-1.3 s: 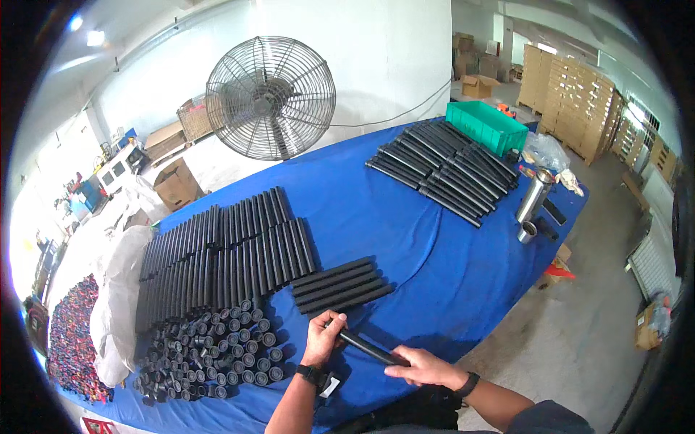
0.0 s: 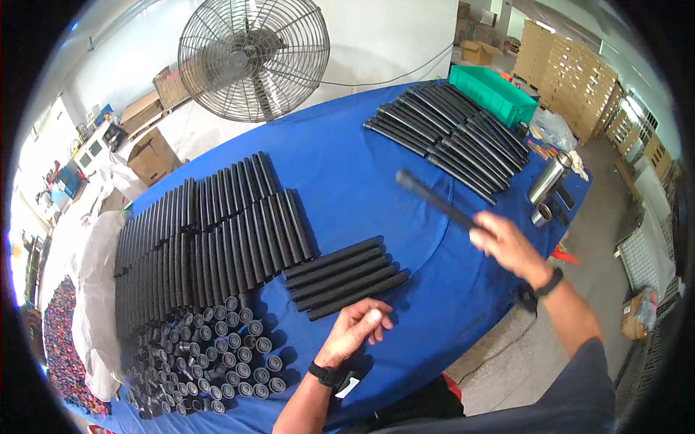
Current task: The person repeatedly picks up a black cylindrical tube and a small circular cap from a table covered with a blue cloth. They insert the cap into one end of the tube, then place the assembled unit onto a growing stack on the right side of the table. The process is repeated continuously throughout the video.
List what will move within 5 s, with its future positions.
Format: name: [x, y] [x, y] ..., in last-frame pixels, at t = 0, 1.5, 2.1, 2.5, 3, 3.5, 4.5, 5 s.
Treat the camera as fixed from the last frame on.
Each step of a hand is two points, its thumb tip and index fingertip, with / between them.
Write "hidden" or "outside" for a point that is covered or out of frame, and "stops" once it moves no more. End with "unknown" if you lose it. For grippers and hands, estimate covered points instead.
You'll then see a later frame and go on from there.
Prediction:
black tube with end cap: [443, 206] [398, 126] [393, 134] [393, 134] hidden hidden hidden hidden
black tube: [359, 295] [359, 295] [359, 295] [359, 295] [354, 301] [364, 313] [363, 319] [371, 321]
round black cap: [247, 301] [247, 301] [247, 301] [247, 301] [247, 301] [247, 301] [247, 288] [364, 364]
left hand: [378, 311]/[390, 312] [402, 338]/[403, 328] [403, 332]/[402, 325] [398, 318]/[397, 326] [349, 377]/[343, 373] [250, 323]/[241, 315] [251, 290]/[244, 283] [354, 343]/[364, 345]
right hand: [472, 236]/[478, 237] [407, 148]/[411, 139] [400, 163]/[401, 164] [419, 287]/[411, 262] [408, 303]/[399, 276] [399, 311]/[403, 295] [395, 323]/[399, 307] [408, 324]/[406, 310]

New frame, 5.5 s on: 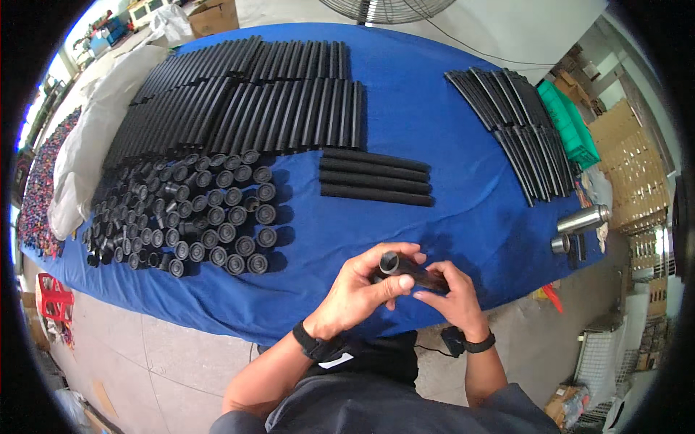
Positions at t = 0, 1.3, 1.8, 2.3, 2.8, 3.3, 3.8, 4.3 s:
black tube: [415, 272] [477, 261] [413, 283] [435, 288] [428, 284] [428, 281] [411, 277] [410, 278]
round black cap: [377, 279] [380, 289] [385, 292] [398, 298] [388, 295] [390, 287] [371, 263] [378, 271]
left hand: [411, 281]/[413, 247] [407, 291]/[412, 277] [420, 299]/[420, 270] [431, 306]/[434, 270] [423, 298]/[427, 265] [421, 290]/[424, 255] [354, 253]/[368, 242] [357, 244]/[387, 255]
right hand: [417, 295]/[430, 272] [480, 264]/[486, 251] [439, 299]/[451, 290] [430, 307]/[437, 286] [428, 315]/[429, 293] [420, 305]/[423, 286] [419, 298]/[408, 293] [416, 297]/[407, 293]

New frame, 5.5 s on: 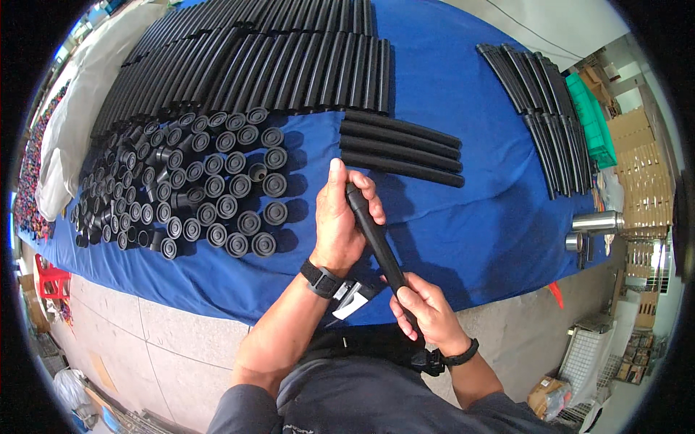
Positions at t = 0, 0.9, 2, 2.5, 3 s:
black tube: [386, 260] [389, 257] [404, 251] stops
round black cap: [354, 194] [356, 201] [377, 198] [372, 196] [369, 193]
left hand: [331, 161]/[362, 185] [301, 159]/[359, 157] [407, 197]/[398, 207] [398, 193]/[389, 205] [396, 188]/[386, 204]
right hand: [400, 289]/[386, 285] [399, 293]/[395, 284] [422, 293]/[411, 284] [414, 291]/[404, 280] [424, 283]/[432, 265]

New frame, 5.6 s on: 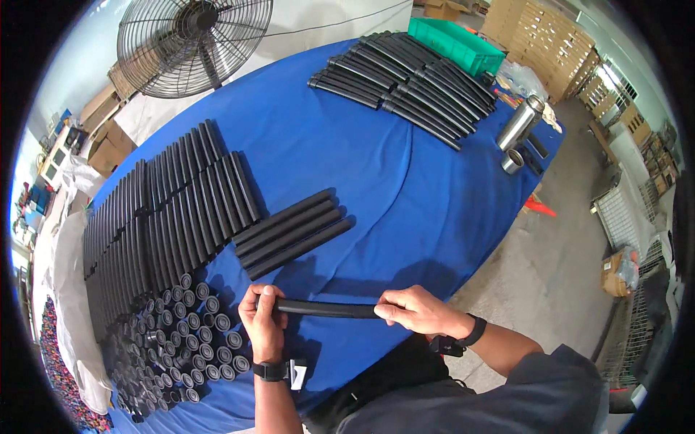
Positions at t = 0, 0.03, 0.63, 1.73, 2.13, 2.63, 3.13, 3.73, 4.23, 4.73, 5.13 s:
black tube: [328, 309] [328, 309] [334, 306] [325, 301] [403, 128] [421, 113] [422, 113] [412, 117] hidden hidden hidden
black tube: [302, 248] [302, 248] [302, 248] [302, 248] [302, 248] [302, 248] [302, 248] [302, 248] [296, 263] [329, 292] [326, 295]
round black cap: [271, 305] [271, 305] [277, 302] [268, 304] [361, 110] [396, 94] [397, 92] hidden hidden hidden hidden
left hand: [266, 286]/[273, 295] [266, 286]/[273, 295] [270, 285]/[277, 293] [277, 294]/[279, 294] [292, 310]/[291, 273] [288, 301]/[293, 277] [290, 301]/[293, 278] [301, 299]/[309, 304] [336, 326]/[330, 320] [218, 348]/[215, 346] [213, 324]/[211, 320]
right hand: [377, 323]/[385, 307] [377, 324]/[385, 309] [379, 315]/[384, 301] [374, 310]/[370, 293] [435, 154]/[438, 141] [441, 124]/[446, 117] [443, 121]/[448, 113] [408, 146]/[407, 133] [346, 259]/[327, 240] [368, 296]/[362, 280] [363, 299]/[359, 282]

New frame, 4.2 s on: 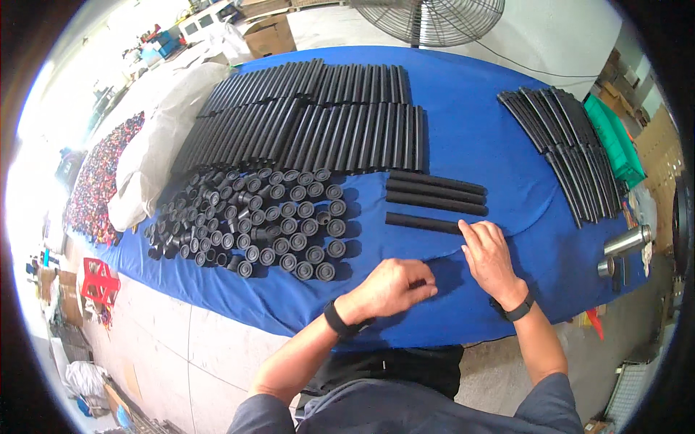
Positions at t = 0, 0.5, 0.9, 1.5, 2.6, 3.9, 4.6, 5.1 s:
black tube: [428, 224] [436, 264] [432, 264] [432, 265] [466, 270] [457, 269] [474, 262] [465, 263]
round black cap: [323, 217] [323, 217] [323, 217] [315, 209] [421, 271] [417, 281] stops
left hand: [432, 292]/[429, 285] [315, 245]/[314, 242] [318, 223]/[318, 220] [312, 211]/[308, 206] [445, 259]/[459, 245] [437, 279]/[464, 257] [452, 273]/[470, 250] [445, 270]/[468, 249]
right hand: [466, 248]/[465, 223] [460, 288]/[466, 272] [455, 287]/[464, 272] [455, 288]/[464, 272] [482, 297]/[484, 286] [469, 298]/[471, 274] [507, 262]/[492, 262] [470, 280]/[487, 256]

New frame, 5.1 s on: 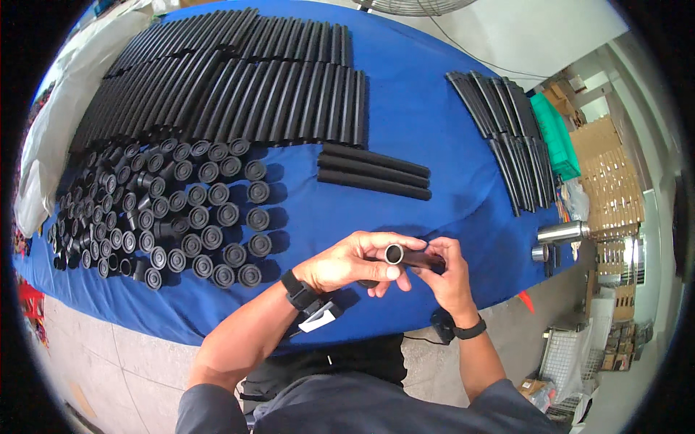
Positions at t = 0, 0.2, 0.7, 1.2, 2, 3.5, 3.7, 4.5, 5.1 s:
black tube: [416, 258] [412, 264] [413, 267] [412, 265] [423, 260] [417, 260] [417, 261] [379, 276] [369, 273]
round black cap: [368, 282] [365, 283] [365, 288] [365, 286] [380, 231] [378, 236] [379, 241] [355, 212] [344, 214]
left hand: [398, 271]/[420, 244] [394, 273]/[418, 249] [394, 287]/[421, 259] [394, 283]/[420, 255] [366, 215]/[382, 206] [367, 207]/[397, 223] [368, 209]/[398, 224] [335, 176]/[365, 201] [324, 180]/[352, 211]
right hand: [412, 271]/[432, 245] [418, 284]/[424, 265] [422, 279]/[425, 257] [423, 275]/[422, 254] [428, 275]/[417, 273] [420, 278]/[414, 274] [421, 278]/[413, 275] [394, 301]/[371, 294] [380, 304]/[368, 297]

